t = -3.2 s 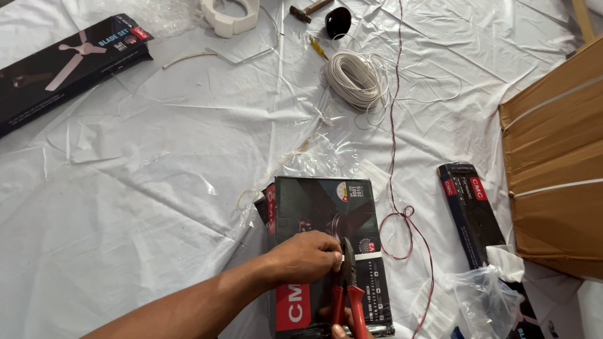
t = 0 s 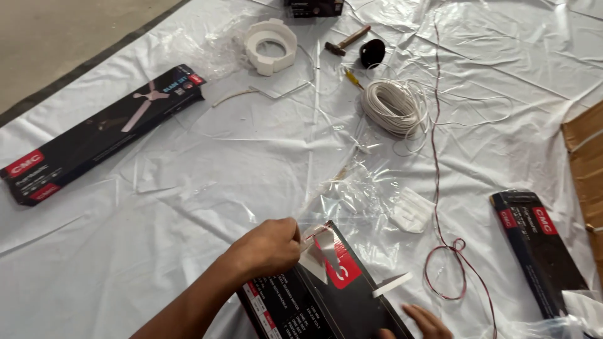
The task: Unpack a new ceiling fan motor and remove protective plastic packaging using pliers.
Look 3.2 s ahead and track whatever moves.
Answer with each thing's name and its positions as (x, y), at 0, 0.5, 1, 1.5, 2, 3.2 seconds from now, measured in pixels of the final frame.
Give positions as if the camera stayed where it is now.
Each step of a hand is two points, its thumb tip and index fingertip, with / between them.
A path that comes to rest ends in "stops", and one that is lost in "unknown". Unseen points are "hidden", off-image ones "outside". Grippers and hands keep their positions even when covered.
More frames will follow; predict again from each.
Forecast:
black CMC cardboard motor box: (320, 292) (294, 307) (292, 296) (279, 293) (301, 301) (300, 292)
left hand: (292, 244)/(294, 240) (268, 265)/(286, 231) (265, 248)/(272, 235) (262, 249)/(267, 240) (264, 248)/(272, 245) (272, 256)/(279, 256)
right hand: (393, 330)/(412, 312) (289, 258)/(284, 241) (279, 266)/(276, 256) (282, 268)/(285, 268) (303, 281)/(311, 282) (286, 295)/(287, 283)

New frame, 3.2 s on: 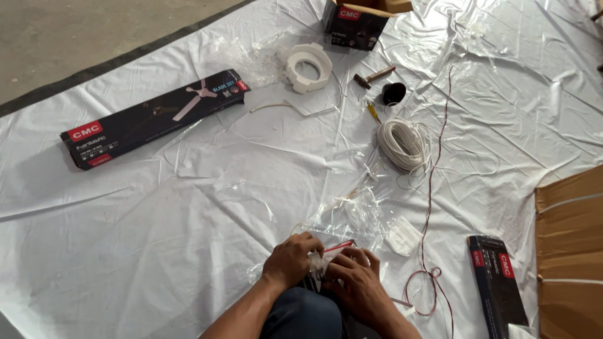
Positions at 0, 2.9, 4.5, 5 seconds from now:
black CMC cardboard motor box: (334, 287) (351, 333) (358, 297) (342, 278)
plastic-wrapped fan motor in white tray: hidden hidden (351, 298) (319, 291)
notched brown cardboard sleeve: hidden hidden (347, 320) (337, 306)
black fan downrod: hidden hidden (348, 310) (323, 293)
black canopy cup in plastic: hidden hidden outside (373, 309)
left hand: (314, 255)/(318, 256) (389, 290)/(383, 276) (301, 309)/(331, 239) (265, 260)/(273, 251)
right hand: (325, 288)/(326, 279) outside unknown

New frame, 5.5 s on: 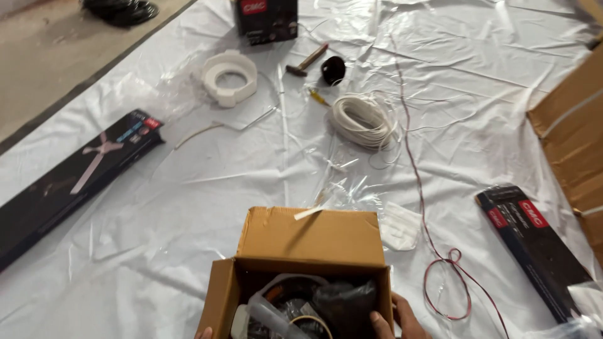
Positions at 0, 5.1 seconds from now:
plastic-wrapped fan motor in white tray: (290, 309) (197, 265)
notched brown cardboard sleeve: (309, 329) (426, 335)
left hand: (217, 325)/(222, 308) (209, 283)/(224, 250)

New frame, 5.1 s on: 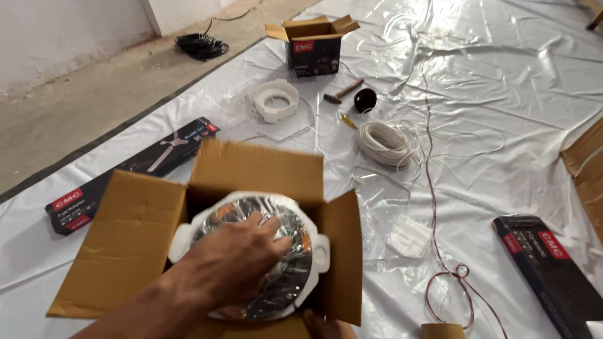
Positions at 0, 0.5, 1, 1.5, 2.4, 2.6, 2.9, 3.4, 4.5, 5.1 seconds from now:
black CMC cardboard motor box: hidden (262, 215) (52, 250) (26, 313) stops
plastic-wrapped fan motor in white tray: (254, 256) (277, 307) outside outside outside outside outside outside outside outside
left hand: (261, 272)/(276, 248) (240, 337)/(241, 305) outside outside outside outside outside outside outside outside/(285, 330)

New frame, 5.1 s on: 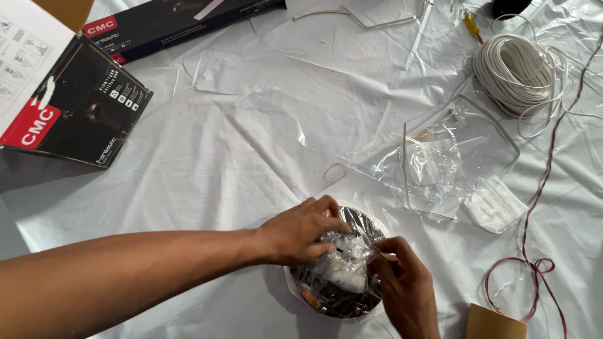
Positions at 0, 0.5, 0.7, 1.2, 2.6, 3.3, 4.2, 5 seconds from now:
plastic-wrapped fan motor in white tray: (339, 262) (337, 264) (337, 264) (340, 267) (349, 270) (350, 272) (345, 284) (339, 275)
left hand: (333, 252)/(344, 229) (336, 249)/(338, 242) (331, 246)/(342, 242) (360, 229)/(352, 236) (339, 241)/(324, 238) (325, 251)/(312, 254) (307, 312)/(320, 313) (315, 305)/(324, 306)
right hand: (367, 259)/(368, 251) (386, 240)/(373, 236) (388, 244)/(374, 244) (388, 324)/(394, 325) (380, 274)/(373, 264) (377, 272)/(369, 267) unknown

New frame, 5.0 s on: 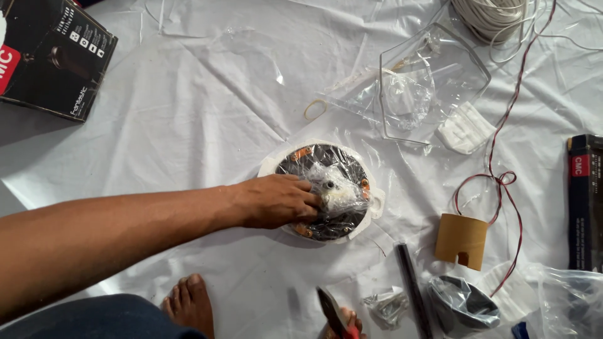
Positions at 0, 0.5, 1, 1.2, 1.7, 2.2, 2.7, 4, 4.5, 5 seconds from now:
red-handled pliers: (344, 283) (313, 271) (313, 269) (316, 268) (331, 268) (318, 268) (314, 265) (401, 324) outside (388, 320)
plastic-wrapped fan motor in white tray: (322, 192) (328, 192) (326, 194) (326, 195) (324, 192) (325, 193) (323, 193) (349, 209) (354, 214) (353, 216)
left hand: (302, 219)/(311, 221) (308, 214)/(305, 213) (306, 219)/(302, 220) (303, 219)/(300, 220) (294, 212)/(291, 212) (295, 223)/(303, 215) (295, 226)/(303, 221) (372, 260)/(367, 245) (367, 258)/(362, 251) (365, 264)/(370, 247)

